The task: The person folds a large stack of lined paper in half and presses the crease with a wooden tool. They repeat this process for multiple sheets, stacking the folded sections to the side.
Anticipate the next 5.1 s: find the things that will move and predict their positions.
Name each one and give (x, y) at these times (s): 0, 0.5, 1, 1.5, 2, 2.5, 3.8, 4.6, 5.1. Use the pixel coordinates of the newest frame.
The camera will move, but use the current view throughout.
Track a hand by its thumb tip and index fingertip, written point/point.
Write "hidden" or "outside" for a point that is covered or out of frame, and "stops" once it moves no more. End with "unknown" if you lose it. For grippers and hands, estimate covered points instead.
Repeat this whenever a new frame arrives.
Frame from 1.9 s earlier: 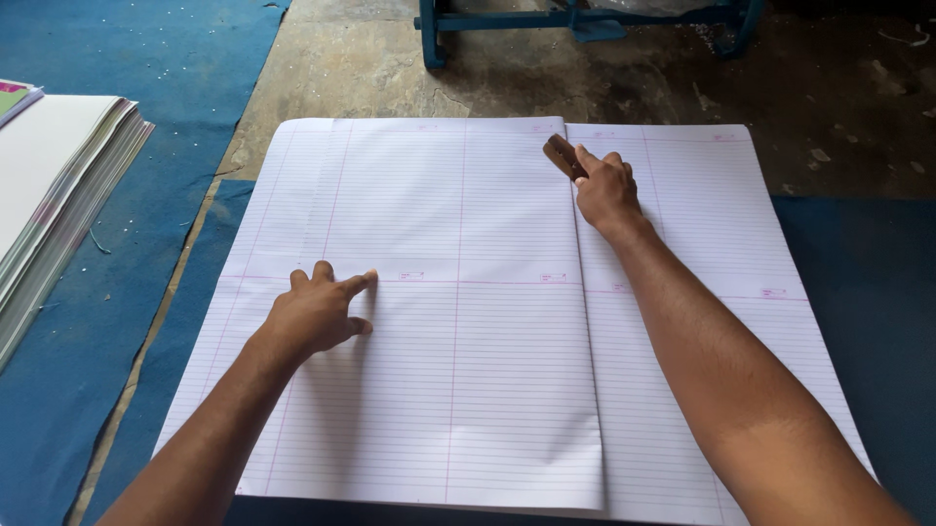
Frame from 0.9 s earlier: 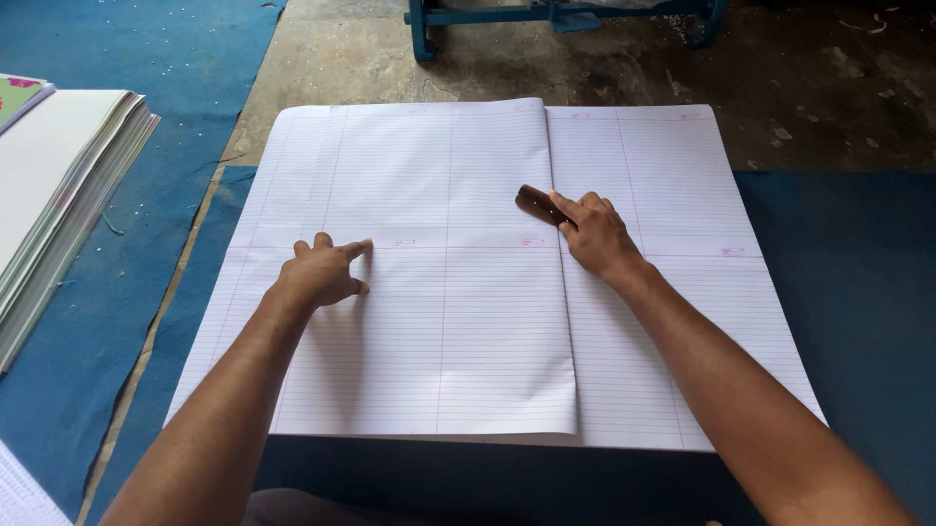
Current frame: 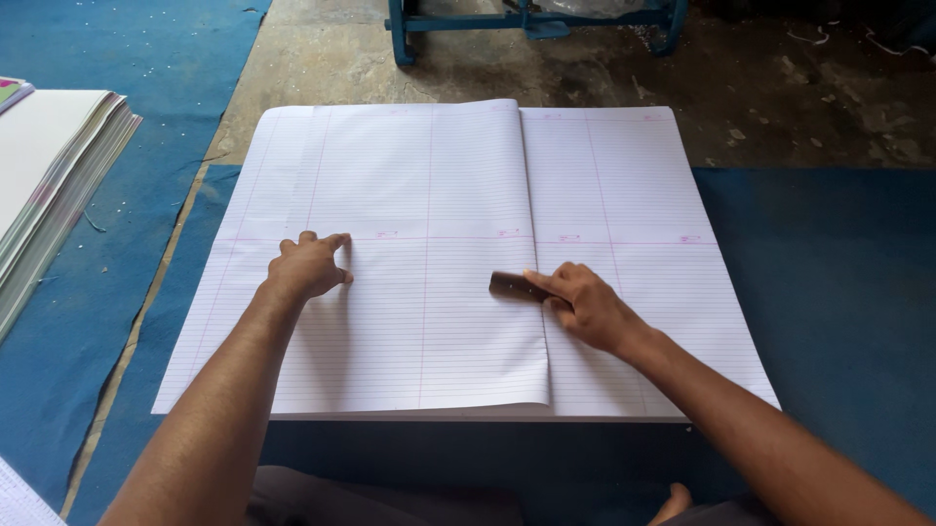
wooden creasing tool: (526, 288) (535, 349) (545, 385) (568, 362) (651, 262) (644, 259) hidden (652, 275) (652, 275)
folded bunch of lined sheets: (418, 248) (420, 247) (420, 249) (420, 247) (420, 248) (423, 247) (471, 242) (477, 240) (466, 241)
left hand: (350, 279)/(345, 238) (351, 281)/(346, 238) (351, 282)/(347, 240) (352, 281)/(347, 240) (354, 280)/(347, 239) (354, 280)/(337, 245) (343, 265)/(335, 264) (373, 266)/(366, 267) (375, 267)/(369, 267)
right hand: (548, 305)/(527, 273) (559, 362)/(529, 334) (570, 391)/(536, 367) (582, 375)/(553, 346) (661, 281)/(659, 253) (642, 272)/(642, 254) (572, 220)/(576, 226) (519, 223)/(512, 211) (485, 246)/(519, 205)

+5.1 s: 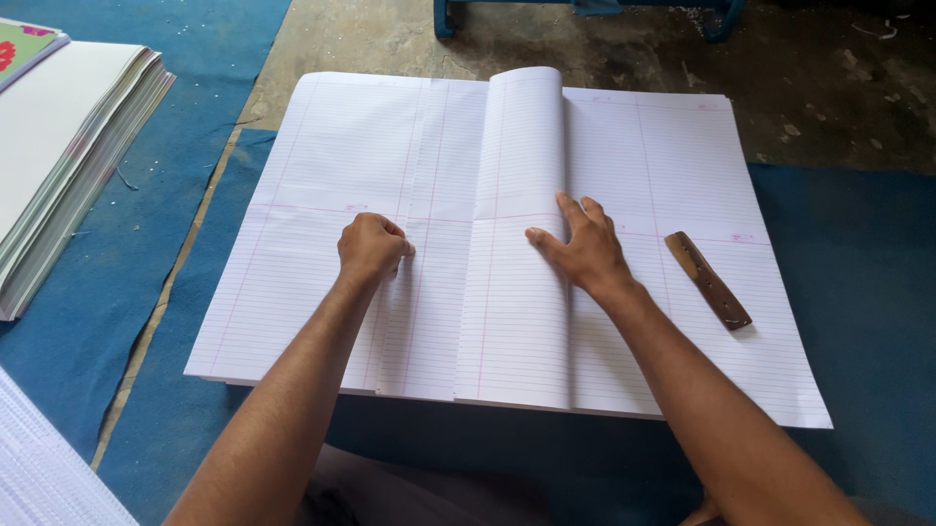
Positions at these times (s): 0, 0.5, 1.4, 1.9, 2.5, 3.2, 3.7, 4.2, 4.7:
wooden creasing tool: (708, 281) (708, 281) (708, 281) (708, 281) (708, 281) (711, 287) (656, 258) (500, 296) (510, 328)
folded bunch of lined sheets: (506, 229) (480, 230) (472, 231) (474, 230) (474, 227) (468, 229) (462, 232) (466, 231) (472, 229)
left hand: (410, 249)/(404, 249) (419, 240)/(409, 241) (409, 243)/(408, 242) (410, 242)/(408, 239) (400, 243)/(414, 215) (433, 256)/(443, 220) (448, 266)/(459, 217) (455, 284)/(459, 219) (461, 288)/(463, 217)
right hand: (527, 235)/(565, 195) (481, 231)/(518, 189) (458, 238)/(498, 191) (455, 245)/(496, 194) (469, 232)/(501, 192) (684, 265)/(711, 253) (660, 269)/(663, 257) (519, 311)/(496, 282) (529, 344)/(508, 313)

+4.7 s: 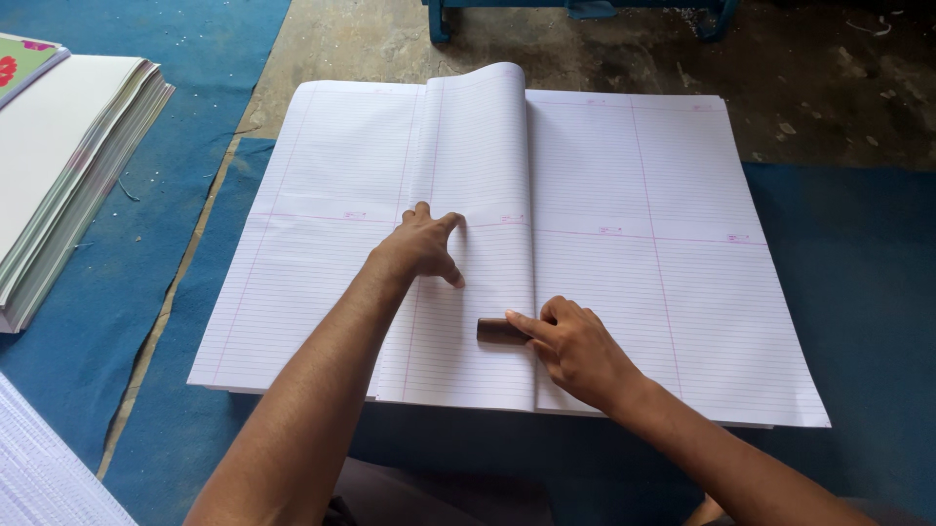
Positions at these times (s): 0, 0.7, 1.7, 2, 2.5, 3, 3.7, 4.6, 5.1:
wooden creasing tool: (510, 332) (519, 250) (521, 159) (520, 139) (519, 112) (521, 94) (522, 105) (522, 199) (524, 254)
right hand: (529, 347)/(508, 316) (534, 264)/(518, 238) (529, 177)/(525, 148) (529, 159)/(528, 131) (528, 133)/(530, 106) (528, 113)/(534, 88) (528, 127)/(532, 98) (529, 214)/(523, 186) (532, 268)/(522, 240)

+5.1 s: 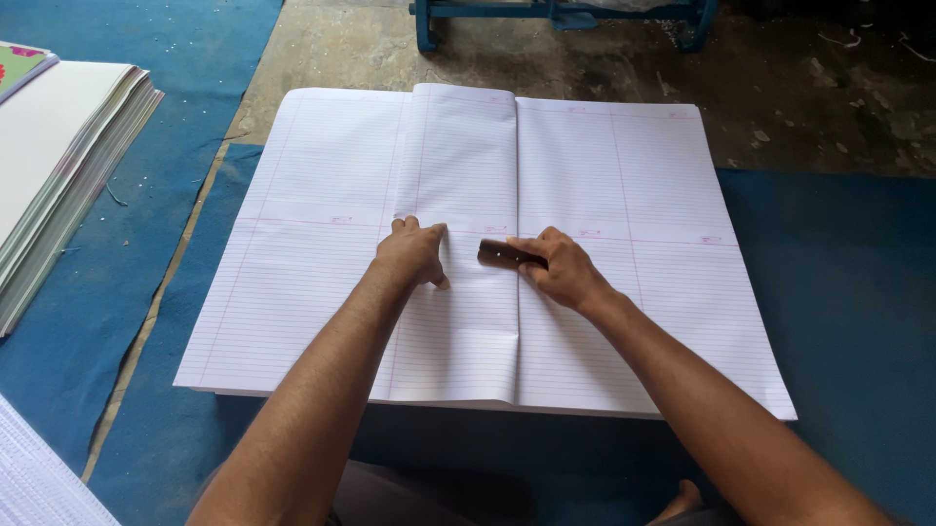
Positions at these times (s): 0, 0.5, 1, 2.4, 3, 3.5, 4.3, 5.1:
wooden creasing tool: (512, 256) (512, 317) (517, 368) (779, 273) (783, 341) (790, 351) stops
folded bunch of lined sheets: (456, 234) (459, 235) (461, 234) (459, 236) (462, 233) (459, 234) (442, 224) (405, 241)
left hand: (444, 293)/(442, 231) (447, 292)/(442, 237) (447, 293)/(443, 233) (448, 292)/(443, 235) (436, 271)/(437, 265) (532, 295)/(498, 267) (459, 202)/(453, 206) (348, 219)/(356, 211)
right hand: (520, 269)/(511, 242) (526, 327)/(506, 300) (534, 377)/(508, 351) (783, 276)/(781, 247) (787, 345)/(786, 335) (776, 296)/(797, 284) (519, 245)/(520, 250) (455, 274)/(473, 279)

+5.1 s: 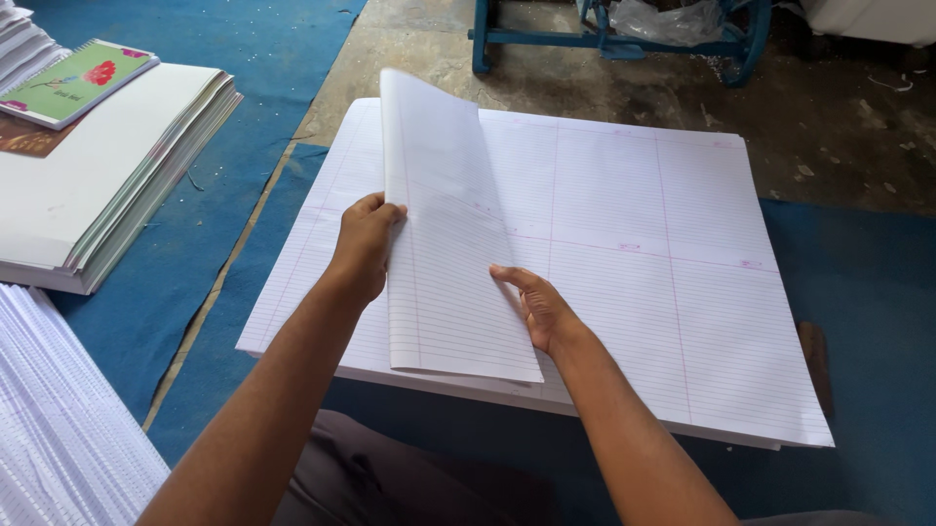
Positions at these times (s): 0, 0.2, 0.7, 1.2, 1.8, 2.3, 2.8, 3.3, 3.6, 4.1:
folded bunch of lined sheets: (446, 234) (438, 240) (389, 230) (183, 210) outside outside outside outside outside outside
left hand: (399, 208)/(405, 203) (394, 239)/(384, 234) (340, 239)/(319, 218) (113, 216)/(91, 188) outside outside outside outside outside outside
right hand: (491, 268)/(505, 277) (482, 272)/(493, 272) (433, 257)/(449, 238) (260, 235)/(286, 203) outside/(44, 257) outside outside outside outside/(1, 408) outside

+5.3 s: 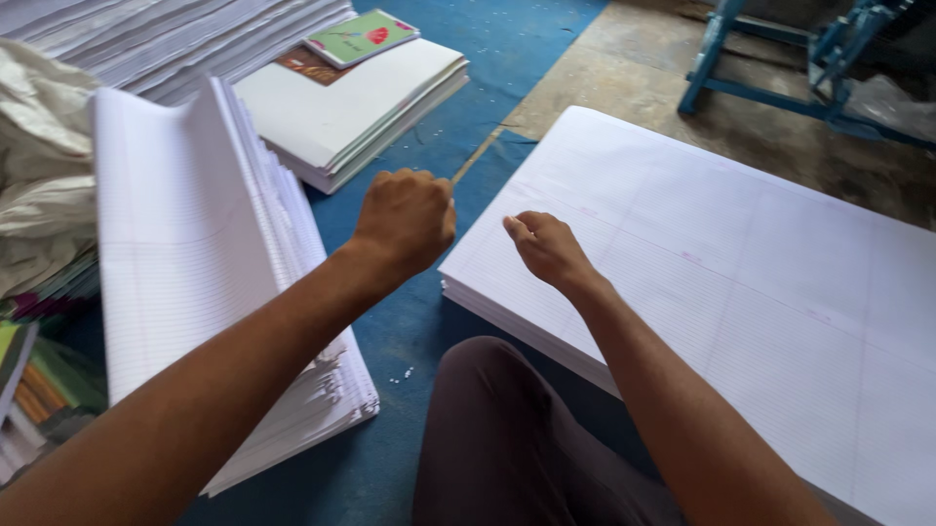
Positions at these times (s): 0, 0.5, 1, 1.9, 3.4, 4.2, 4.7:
flat bunch of lined sheets: (731, 281) (731, 281) (731, 281) (711, 278) (717, 276) (723, 276) (729, 278)
left hand: (442, 206)/(430, 218) (602, 259)/(583, 269) (677, 325)/(676, 321) (864, 496)/(870, 460) outside/(919, 503) outside/(927, 504) outside
right hand: (508, 220)/(511, 228) (658, 279)/(654, 298) (767, 331)/(768, 334) outside outside outside outside

